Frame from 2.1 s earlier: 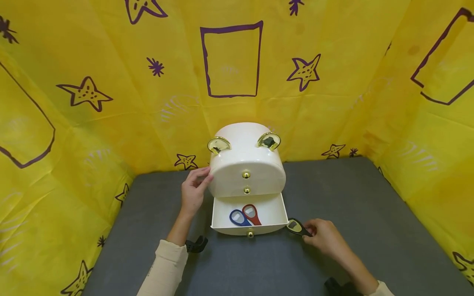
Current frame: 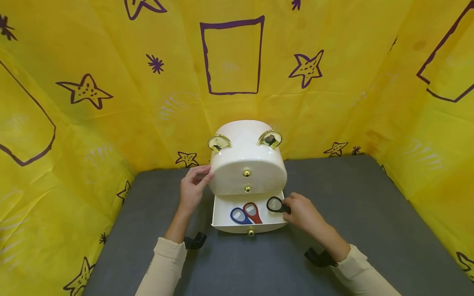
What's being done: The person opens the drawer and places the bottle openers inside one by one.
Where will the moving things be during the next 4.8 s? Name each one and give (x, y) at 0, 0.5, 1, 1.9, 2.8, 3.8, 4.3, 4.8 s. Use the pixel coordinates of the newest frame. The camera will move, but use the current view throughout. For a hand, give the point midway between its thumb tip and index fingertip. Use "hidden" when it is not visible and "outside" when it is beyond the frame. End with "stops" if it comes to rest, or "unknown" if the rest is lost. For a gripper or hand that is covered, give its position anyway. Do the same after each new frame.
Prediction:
black bottle opener: (280, 206) (271, 216) (270, 216) (270, 211) (270, 211) hidden hidden hidden
white drawer with gold knob: (250, 220) (250, 220) (250, 220) (250, 221) (249, 211) (249, 202) stops
right hand: (284, 212) (280, 212) (267, 227) (246, 241) (245, 226) (244, 212) (244, 208) (244, 208)

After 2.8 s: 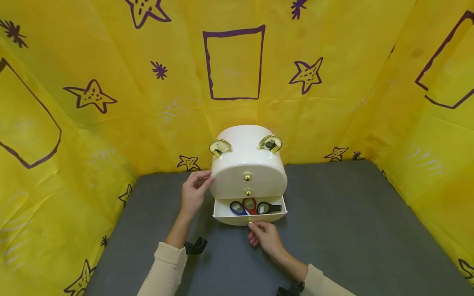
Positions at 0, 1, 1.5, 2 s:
white drawer with gold knob: (250, 215) (249, 205) stops
right hand: (246, 229) (245, 215) stops

